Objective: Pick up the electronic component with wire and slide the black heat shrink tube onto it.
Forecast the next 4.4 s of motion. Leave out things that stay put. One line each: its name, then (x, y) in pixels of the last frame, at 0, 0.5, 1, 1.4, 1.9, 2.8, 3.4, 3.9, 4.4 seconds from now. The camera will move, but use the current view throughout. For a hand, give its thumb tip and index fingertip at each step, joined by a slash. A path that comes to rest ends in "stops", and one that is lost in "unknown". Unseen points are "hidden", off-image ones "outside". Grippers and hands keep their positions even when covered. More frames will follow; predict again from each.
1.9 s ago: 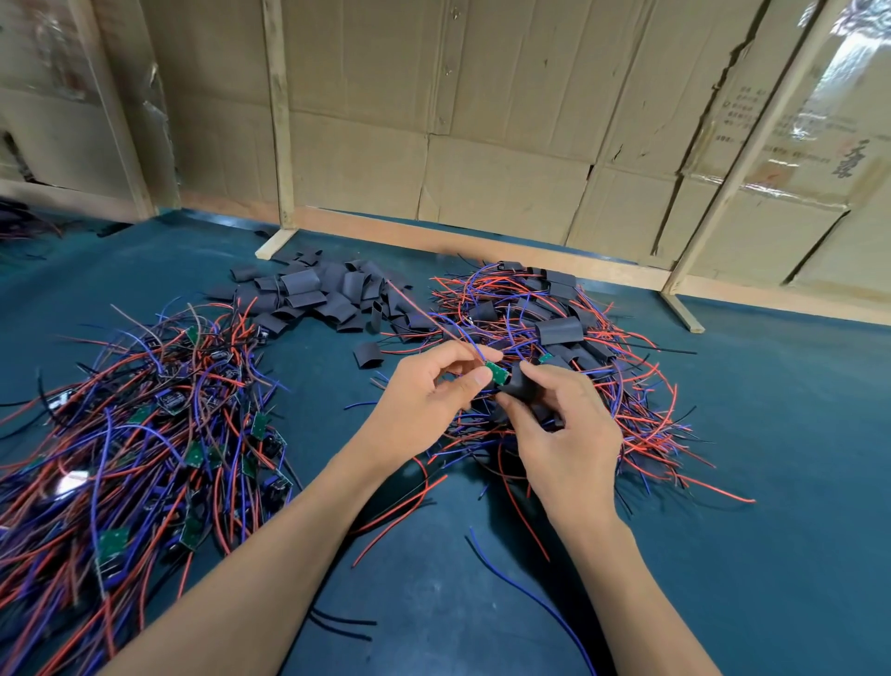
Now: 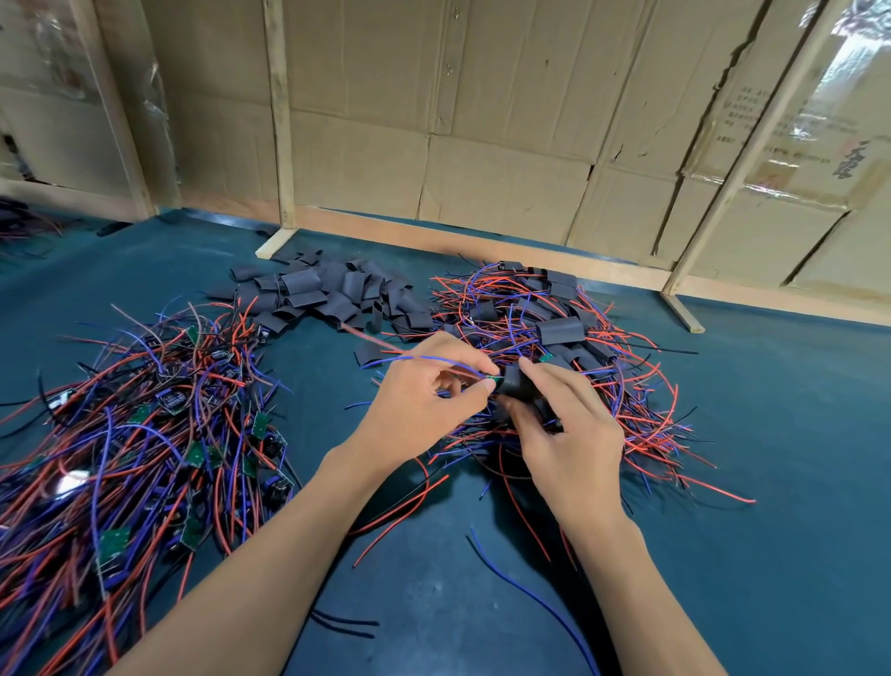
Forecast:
small circuit board with wires: (497, 378) (503, 384) (508, 383) (516, 383) (552, 361) hidden hidden hidden hidden
black heat shrink tube: (518, 382) (528, 381) (515, 383) (509, 396) (552, 370) hidden hidden hidden hidden
black heat shrink tube: (368, 354) (368, 354) (368, 354) (368, 354) (368, 354) (422, 394) (445, 427) (454, 419) (459, 420)
right hand: (517, 400)/(529, 361) (521, 400)/(532, 363) (526, 385)/(517, 358) (510, 385)/(484, 374) (547, 370)/(551, 338) (400, 401)/(396, 381) (458, 453)/(436, 413) (467, 444)/(446, 404) (465, 441)/(449, 402)

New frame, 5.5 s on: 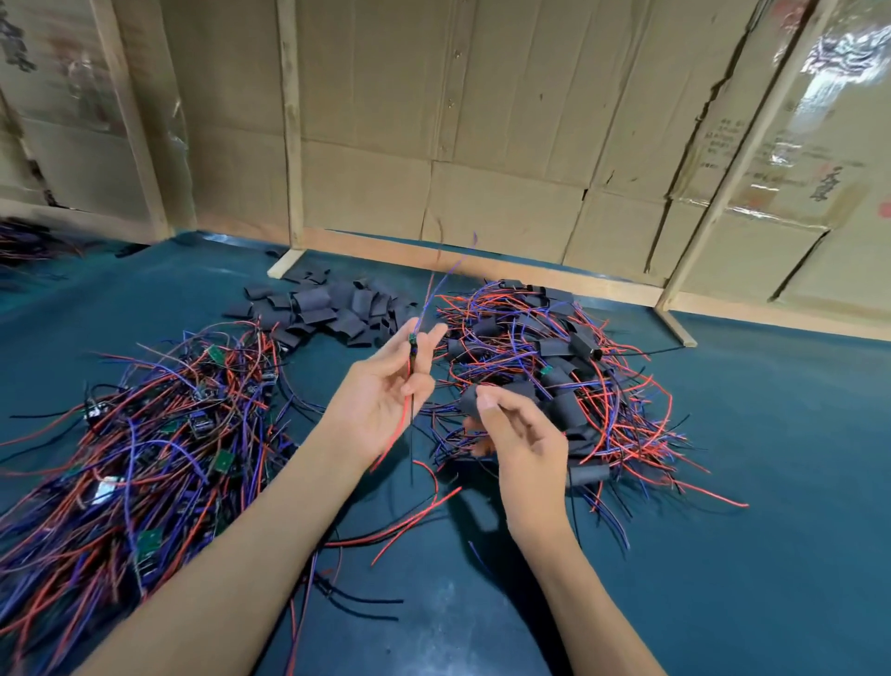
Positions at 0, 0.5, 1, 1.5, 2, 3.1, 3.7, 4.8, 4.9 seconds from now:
small circuit board with wires: (414, 348) (414, 342) (454, 410) (456, 400) (436, 368) (426, 383) (438, 394) (409, 357) (408, 353)
black heat shrink tube: (472, 401) hidden hidden hidden (489, 412) (488, 406) (492, 407) (502, 404) (495, 407)
left hand: (416, 351)/(425, 327) (429, 343)/(433, 328) (478, 378)/(503, 402) (480, 396)/(493, 398) (443, 351)/(459, 356) (451, 375)/(461, 364) (474, 403)/(490, 392) (410, 344)/(433, 351) (407, 342)/(426, 343)
right hand: (481, 403)/(479, 393) (429, 430)/(430, 424) (469, 416)/(462, 407) (479, 415)/(474, 407) (475, 412)/(483, 390) (465, 413)/(490, 378) (470, 412)/(482, 379) (481, 412)/(496, 379) (471, 414)/(491, 379)

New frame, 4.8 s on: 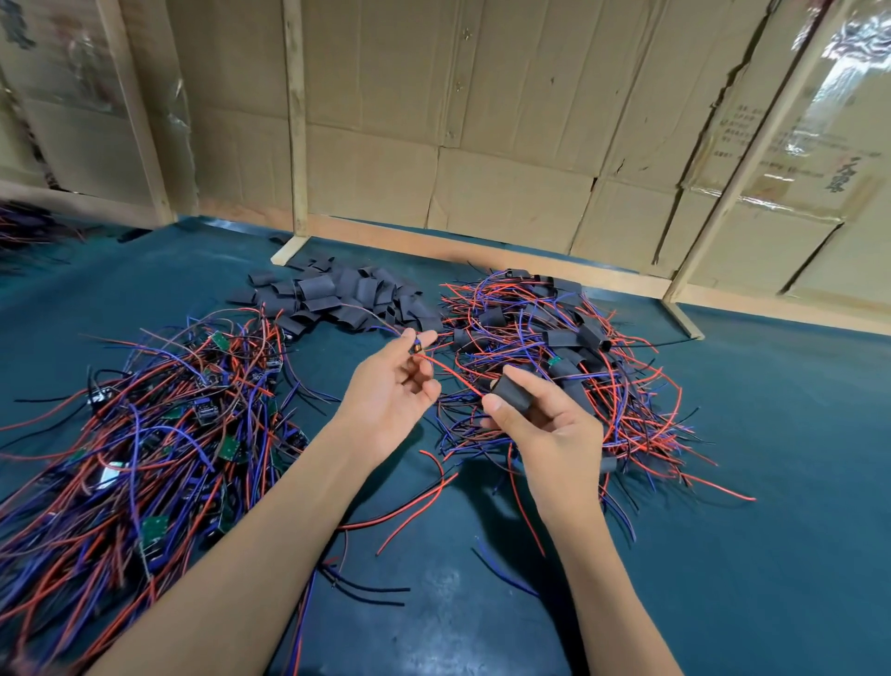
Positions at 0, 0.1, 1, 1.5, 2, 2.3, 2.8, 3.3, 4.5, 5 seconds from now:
small circuit board with wires: (416, 346) (415, 342) (412, 326) (435, 339) (470, 368) (461, 362) (487, 386) (493, 401) (516, 415) hidden
black heat shrink tube: (511, 394) (504, 398) (493, 422) (494, 425) (487, 416) (493, 416) (499, 422) (503, 425) (534, 425) hidden
left hand: (417, 333)/(440, 340) (414, 330)/(433, 332) (438, 340)/(431, 312) (460, 350)/(470, 342) (488, 381)/(501, 361) (468, 373)/(500, 352) (484, 366)/(486, 378) (496, 379)/(486, 391) (498, 427)/(496, 411) (290, 354)/(288, 343)
right hand: (489, 402)/(505, 369) (479, 404)/(500, 369) (464, 422)/(471, 393) (465, 417)/(475, 388) (460, 410)/(462, 400) (464, 411)/(487, 366) (457, 415)/(480, 418) (479, 421)/(506, 447) (492, 416)/(544, 453) (552, 325)/(574, 290)

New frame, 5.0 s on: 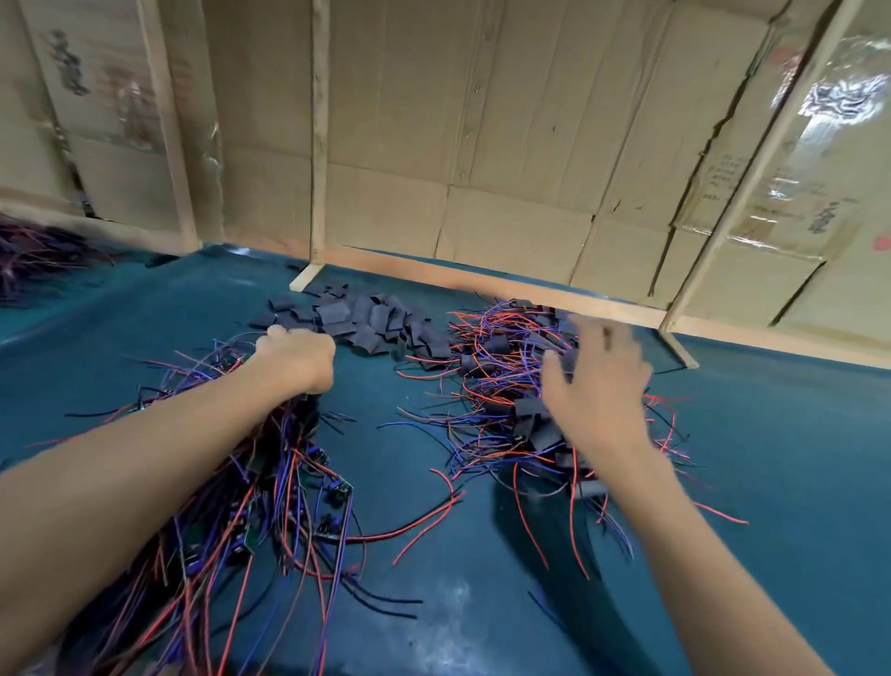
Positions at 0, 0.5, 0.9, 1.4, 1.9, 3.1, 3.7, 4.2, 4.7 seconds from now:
small circuit board with wires: hidden (361, 353) (483, 363) (514, 395) (478, 427) (491, 504) (515, 506) hidden hidden
black heat shrink tube: hidden hidden hidden (373, 361) (373, 361) hidden (408, 359) (471, 388) (471, 389)
left hand: (311, 376)/(309, 366) (379, 323)/(380, 302) (488, 321)/(488, 295) (492, 374)/(486, 403) (496, 385)/(497, 401) (404, 355)/(391, 334) (430, 377)/(414, 353) (469, 377)/(479, 380) (467, 376)/(477, 377)
right hand: (554, 355)/(575, 322) (487, 446)/(473, 437) (488, 411)/(480, 394) (506, 411)/(493, 410) (467, 445)/(452, 452) (498, 409)/(468, 407) (523, 394)/(504, 404) (503, 409)/(487, 422) (495, 417)/(493, 446)

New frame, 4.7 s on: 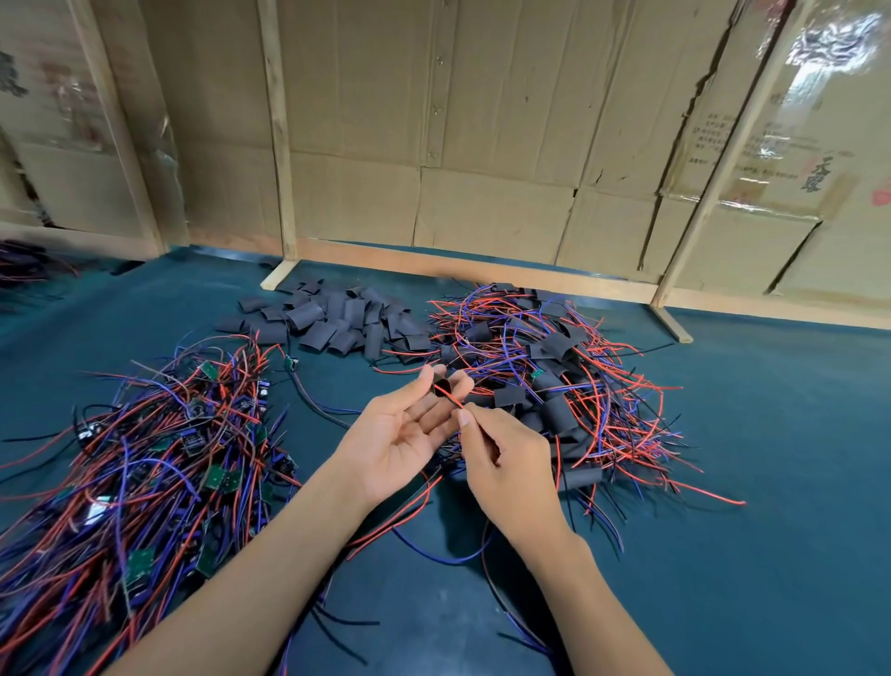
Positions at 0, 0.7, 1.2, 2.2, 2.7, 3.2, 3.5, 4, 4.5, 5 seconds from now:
small circuit board with wires: hidden (475, 486) (453, 437) (468, 400) (467, 393) (564, 308) (564, 307) hidden hidden hidden
black heat shrink tube: (441, 383) (476, 405) (416, 366) (448, 384) (451, 386) (551, 306) (556, 304) hidden hidden hidden
small circuit board with wires: (291, 362) (291, 362) (291, 362) (291, 362) (291, 362) (291, 362) (291, 362) (291, 362) (288, 361) (400, 299)
left hand: (436, 370)/(448, 369) (485, 421)/(480, 389) (431, 376)/(432, 372) (462, 390)/(466, 371) (471, 402)/(467, 373) (491, 416)/(500, 389) (494, 425)/(503, 408) (383, 363)/(389, 361) (286, 376)/(287, 370) (402, 321)/(405, 295)
right hand: (468, 412)/(468, 442) (481, 466)/(494, 386) (435, 444)/(456, 402) (471, 408)/(473, 395) (467, 401)/(470, 404) (570, 318)/(574, 319) (575, 319)/(578, 330) (453, 423)/(437, 398) (457, 443)/(436, 434) (457, 405)/(447, 394)

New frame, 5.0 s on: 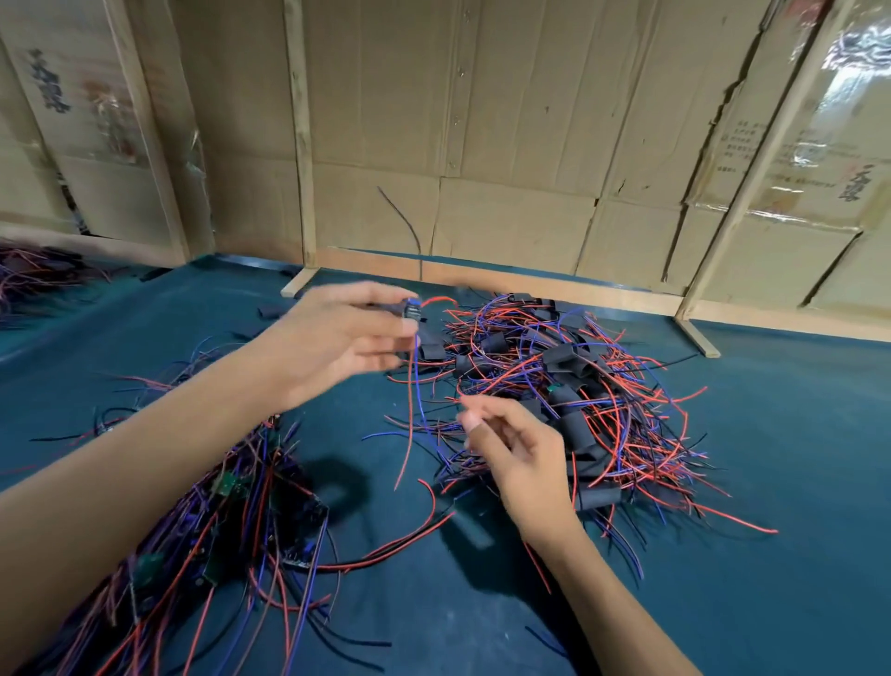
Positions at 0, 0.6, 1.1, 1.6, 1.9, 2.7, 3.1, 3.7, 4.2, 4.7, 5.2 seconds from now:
small circuit board with wires: (412, 309) (468, 479) (507, 532) (503, 494) (505, 499) (489, 516) (490, 513) (476, 514) (468, 448) (485, 417) (479, 400)
black heat shrink tube: hidden hidden hidden hidden (389, 337) (457, 411) (469, 414) (457, 420) (416, 383) (408, 373) (409, 376)
left hand: (414, 331)/(418, 304) (462, 492)/(463, 453) (499, 565)/(495, 572) (403, 349)/(366, 342) (406, 347)/(391, 339) (445, 425)/(460, 391) (448, 433)/(473, 405) (423, 423)/(446, 414) (406, 391)/(403, 387) (401, 379)/(396, 376) (398, 380)/(398, 375)
right hand: (469, 417)/(459, 406) (485, 401)/(459, 420) (521, 386)/(504, 402) (552, 381)/(541, 390) (532, 381)/(511, 393) (476, 415)/(465, 446) (481, 397)/(490, 376) (478, 412)/(471, 401) (450, 454)/(477, 441) (479, 421)/(498, 447) (482, 413)/(472, 412)

